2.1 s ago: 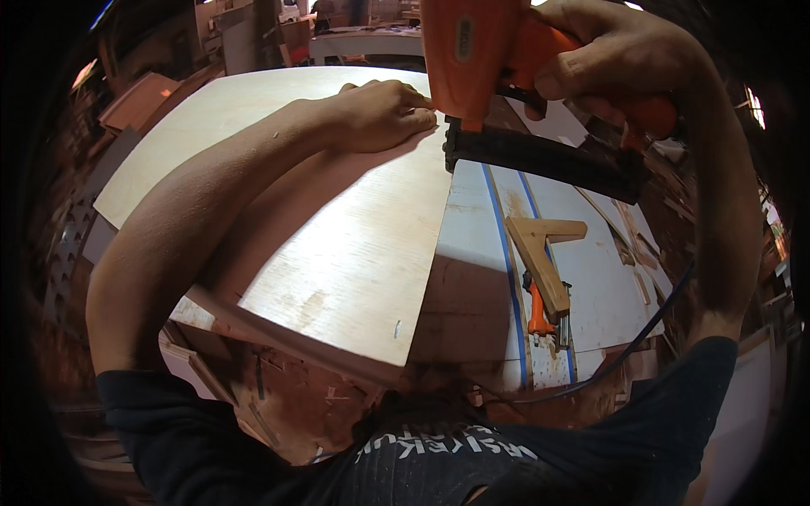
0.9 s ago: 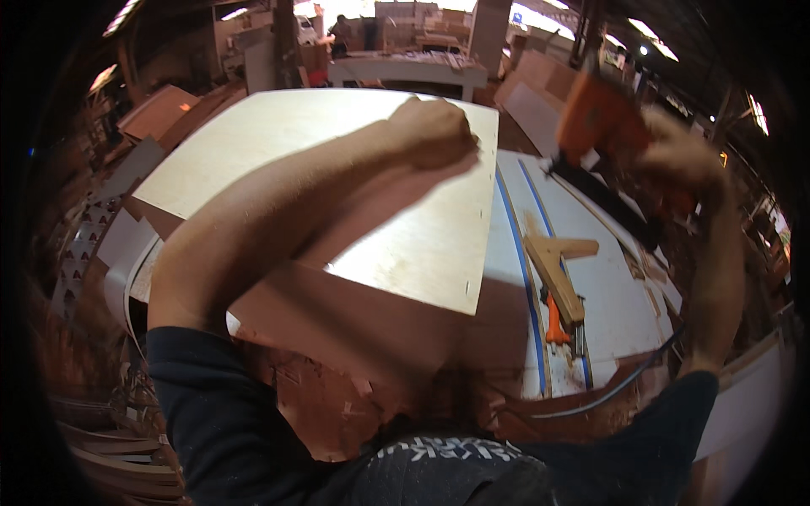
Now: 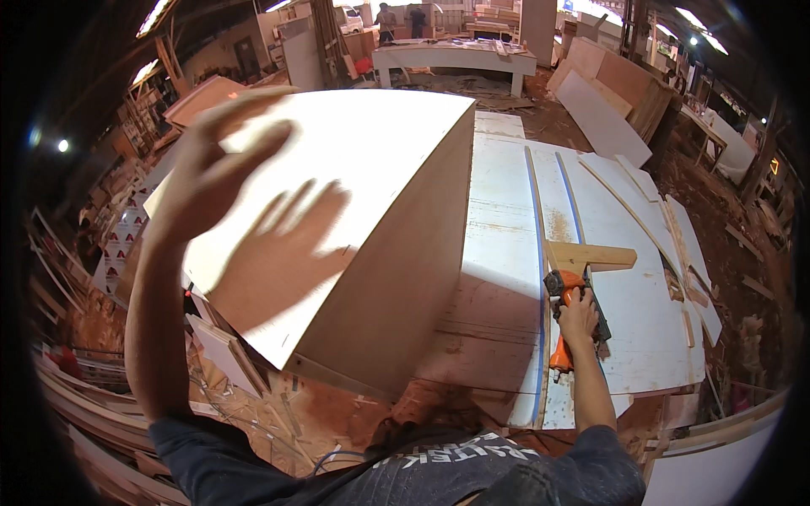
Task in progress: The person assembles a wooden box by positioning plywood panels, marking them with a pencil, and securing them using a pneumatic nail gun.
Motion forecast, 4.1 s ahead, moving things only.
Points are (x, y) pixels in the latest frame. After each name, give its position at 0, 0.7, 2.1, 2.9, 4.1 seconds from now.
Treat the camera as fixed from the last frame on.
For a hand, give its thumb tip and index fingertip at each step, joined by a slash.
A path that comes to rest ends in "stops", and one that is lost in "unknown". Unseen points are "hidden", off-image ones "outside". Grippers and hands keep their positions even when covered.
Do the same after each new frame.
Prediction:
plywood box: (342, 234) (269, 245) (238, 253) (303, 232) (246, 237)
left hand: (281, 131)/(286, 98) (176, 247)/(195, 234) (269, 217)/(274, 217) (232, 328)/(230, 310) (283, 168)/(300, 177)
right hand: (563, 309)/(579, 290) (414, 362)/(446, 347) (286, 397)/(303, 394) (458, 407)/(498, 408) (290, 455)/(319, 458)

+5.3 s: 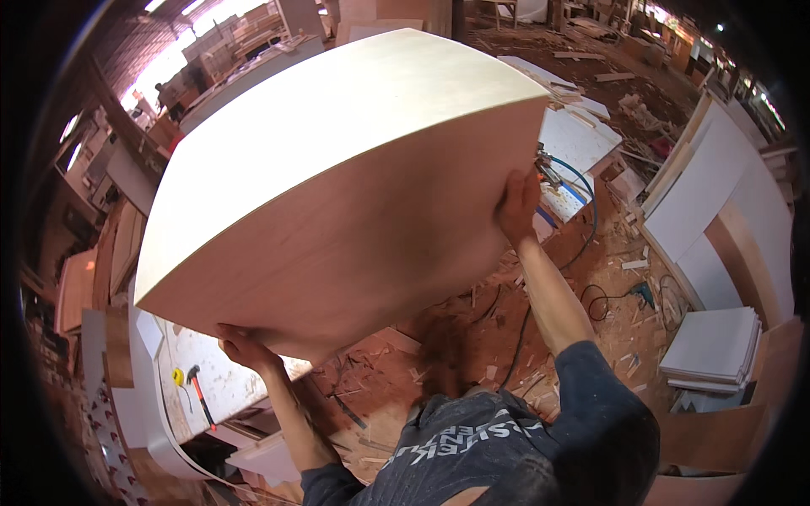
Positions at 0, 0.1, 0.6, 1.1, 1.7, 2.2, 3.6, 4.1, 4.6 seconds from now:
plywood box: (348, 190) (341, 186) (383, 139) (450, 78) (466, 70) (446, 101) (346, 154) (327, 172) (324, 170)
orange nail gun with black magazine and hose: (538, 158) (538, 158) (538, 158) (512, 155) (495, 154) (500, 152) (616, 50) (601, 50) (587, 54)
left hand: (216, 327)/(229, 311) (218, 321)/(231, 309) (390, 173)/(357, 135) (498, 108)/(458, 70) (499, 103)/(463, 72) (449, 120)/(439, 85) (462, 108)/(455, 83) (468, 117)/(456, 87) (468, 112)/(460, 88)
right hand: (515, 172)/(510, 156) (509, 157)/(505, 141) (519, 86)/(516, 62) (515, 86)/(479, 28) (511, 148)/(512, 140) (525, 172)/(531, 159) (584, 25)/(597, 34) (543, 19)/(567, 36) (521, 12)/(549, 29)

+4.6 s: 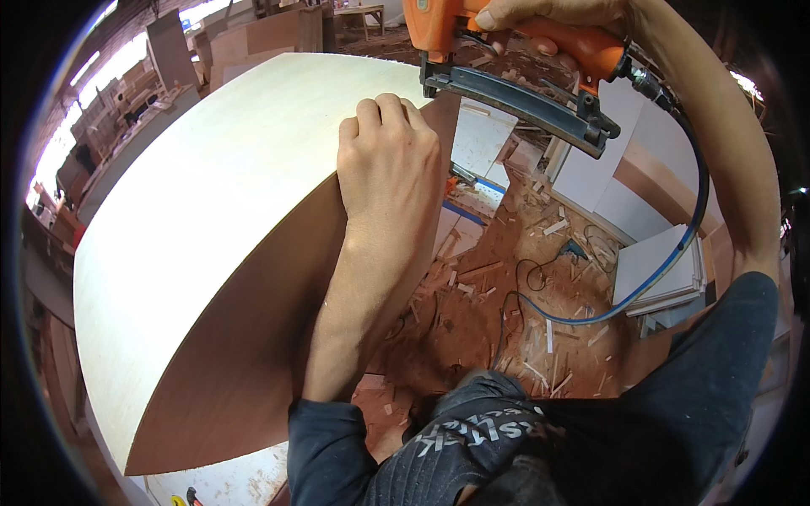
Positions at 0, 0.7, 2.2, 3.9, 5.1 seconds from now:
plywood box: (253, 253) (267, 246) (133, 332) (190, 302) (240, 268)
orange nail gun with black magazine and hose: (519, 57) (570, 48) (97, 459) (233, 222) (459, 65)
left hand: (406, 143)/(392, 117) (159, 374)/(138, 355) (181, 484)/(119, 412) (174, 488)/(113, 417) (158, 480)/(111, 421)
right hand: (480, 24)/(506, 41) (560, 23)/(570, 34) unknown

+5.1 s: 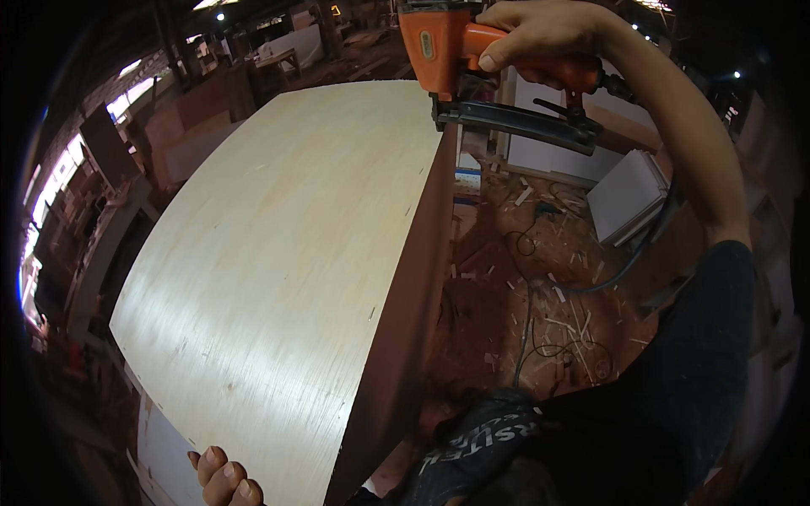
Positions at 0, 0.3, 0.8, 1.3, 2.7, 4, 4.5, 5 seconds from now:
plywood box: (316, 278) (315, 277) (312, 278) (305, 275) (301, 305) stops
orange nail gun with black magazine and hose: (494, 73) (488, 71) (489, 68) (514, 92) (424, 156) stops
wooden try square: hidden hidden hidden hidden (365, 169) (494, 172) (397, 186) (405, 239)
left hand: outside/(239, 480) outside/(234, 489) outside/(229, 495) outside/(218, 495) (467, 292)/(457, 295) (490, 183)/(478, 161) (392, 173)/(372, 146) (403, 188)/(355, 185)
right hand: (483, 69)/(503, 70) (481, 71)/(501, 70) (482, 64)/(497, 62) (512, 96)/(506, 89) (400, 179)/(400, 172) (633, 120)/(628, 116) (608, 104)/(604, 100) (430, 192)/(427, 182)

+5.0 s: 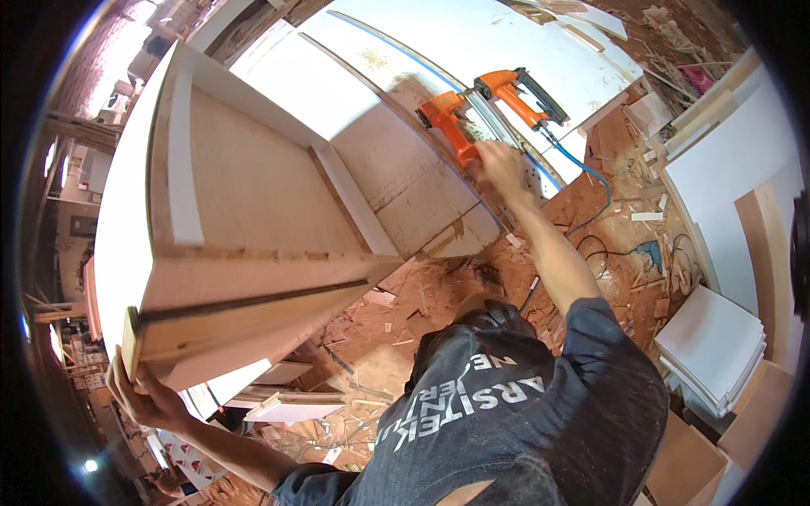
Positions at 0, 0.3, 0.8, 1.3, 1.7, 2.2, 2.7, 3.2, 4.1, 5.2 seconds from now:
orange nail gun with silver magazine: (456, 124) (454, 117) (435, 65) (419, 104) stops
wooden try square: (202, 329) (209, 351) (143, 404) (151, 410) (188, 334) (198, 319) (187, 326) (201, 309) (200, 312) (64, 295)
green pencil: hidden hidden hidden hidden hidden hidden (566, 263) (519, 302) (376, 327) (480, 274)
left hand: (131, 367)/(112, 348) (138, 383)/(117, 364) (137, 396)/(121, 374) (152, 402)/(130, 384) (138, 370)/(117, 352) (135, 341)/(115, 335) (138, 349)/(119, 342) (140, 330)/(117, 323) (140, 339)/(121, 328) unknown
right hand: (475, 158)/(482, 141) (445, 152)/(454, 138) (439, 92)/(438, 72) (447, 35)/(441, 8) outside outside (534, 257)/(540, 239) (483, 297)/(489, 280) (370, 326)/(353, 297) (475, 270)/(473, 235)

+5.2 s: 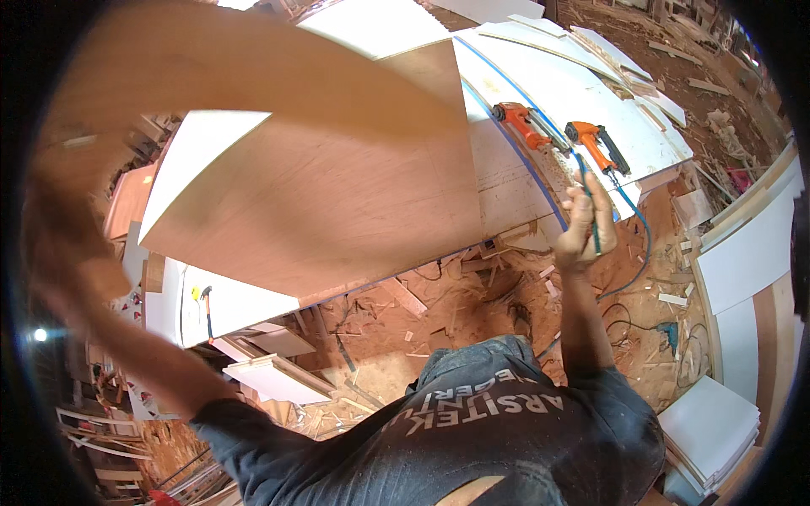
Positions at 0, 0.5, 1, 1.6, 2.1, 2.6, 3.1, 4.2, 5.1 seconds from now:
plywood box: (335, 177) (335, 177) (335, 177) (335, 177) (335, 177) (335, 177) (335, 177) (335, 177) (331, 136)
orange nail gun with black magazine and hose: (595, 145) (595, 145) (595, 145) (595, 145) (595, 145) (595, 145) (595, 145) (595, 145) (612, 82)
wooden try square: (190, 70) (231, 93) (328, 55) (330, 53) (331, 55) (330, 50) (332, 50) (271, 70) (271, 70)
green pencil: (589, 202) (591, 221) (581, 198) (561, 195) (553, 11) outside outside (439, 225) (374, 83)
left hand: (62, 194)/(60, 191) (193, 135)/(181, 118) (318, 125)/(289, 84) (315, 127)/(285, 85) (326, 161)/(285, 93) (343, 141)/(283, 96) (339, 134)/(283, 91) (454, 222)/(471, 214) (435, 66)/(356, 65)
right hand: (587, 197)/(590, 173) (589, 215)/(589, 195) (580, 193)/(576, 179) (558, 193)/(557, 175) (538, 5)/(530, 0) outside outside (426, 259)/(423, 236) (607, 76)/(609, 66)

